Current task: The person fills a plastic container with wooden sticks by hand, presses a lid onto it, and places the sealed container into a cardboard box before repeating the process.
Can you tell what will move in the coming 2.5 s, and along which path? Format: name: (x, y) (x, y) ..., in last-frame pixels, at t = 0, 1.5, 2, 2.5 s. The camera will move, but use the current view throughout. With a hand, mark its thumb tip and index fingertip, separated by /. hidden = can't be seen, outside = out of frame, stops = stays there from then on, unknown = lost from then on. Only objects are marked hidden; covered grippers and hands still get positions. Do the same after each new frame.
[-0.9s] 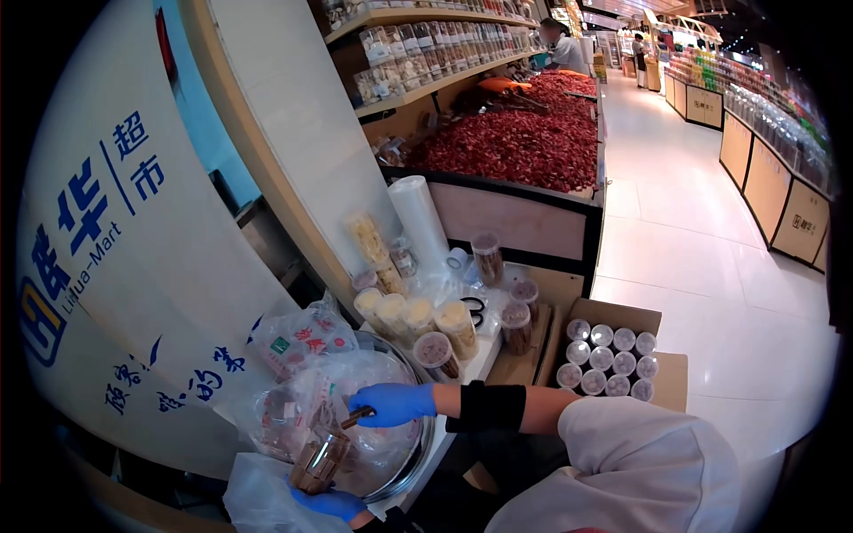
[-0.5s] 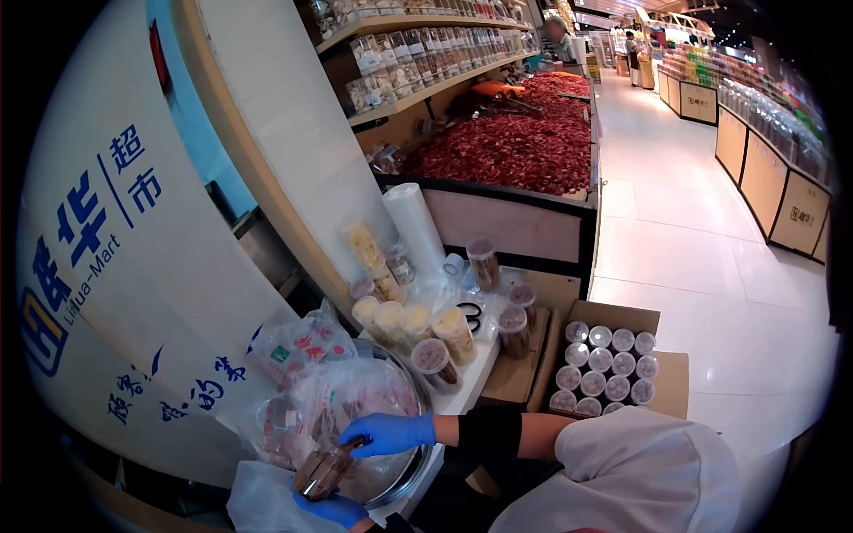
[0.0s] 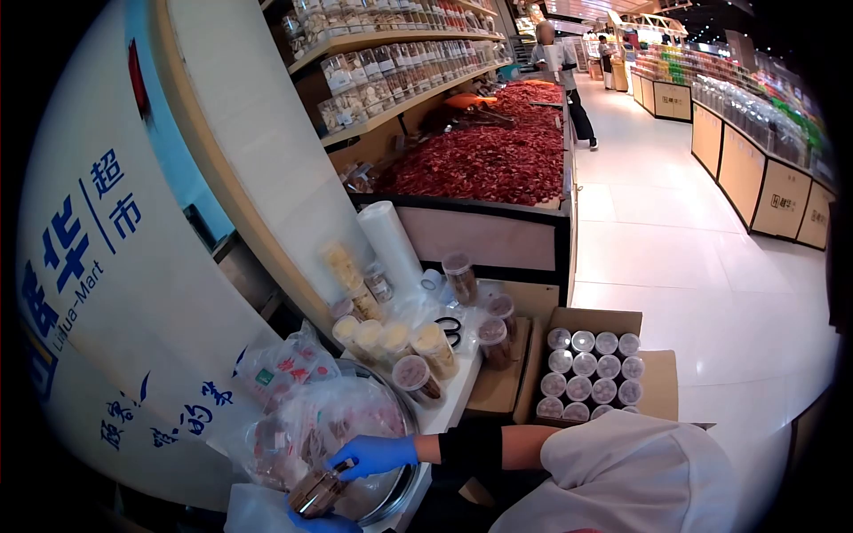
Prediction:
left hand: (308, 500)/(304, 485) (298, 500)/(301, 486) (297, 495)/(301, 483) (292, 494)/(299, 480)
right hand: (344, 475)/(329, 466) (357, 481)/(339, 480) (357, 485)/(346, 484) (353, 476)/(342, 473)

